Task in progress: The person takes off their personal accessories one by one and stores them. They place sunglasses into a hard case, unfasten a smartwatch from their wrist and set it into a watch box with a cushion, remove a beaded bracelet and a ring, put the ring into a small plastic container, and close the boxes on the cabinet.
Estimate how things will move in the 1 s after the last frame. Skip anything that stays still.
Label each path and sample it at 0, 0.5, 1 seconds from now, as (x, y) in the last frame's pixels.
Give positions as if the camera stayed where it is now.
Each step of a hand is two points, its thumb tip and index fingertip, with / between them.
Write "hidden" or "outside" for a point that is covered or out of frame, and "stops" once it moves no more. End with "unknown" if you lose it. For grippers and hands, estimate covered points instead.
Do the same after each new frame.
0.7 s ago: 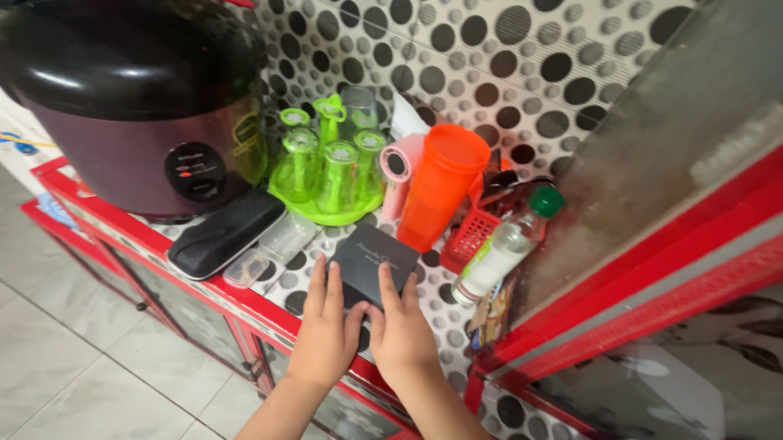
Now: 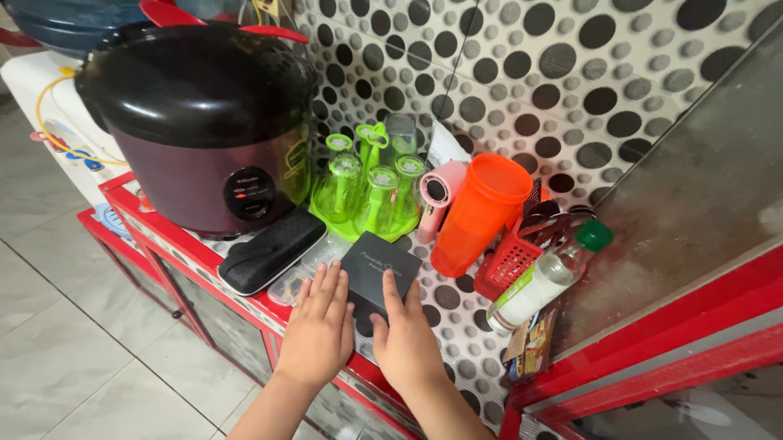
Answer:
dark gray watch box: (378, 274) (356, 306) (356, 306)
left hand: (349, 306)/(343, 273) (339, 258)/(341, 208) unknown
right hand: (374, 317)/(391, 271) (365, 262)/(402, 204) unknown

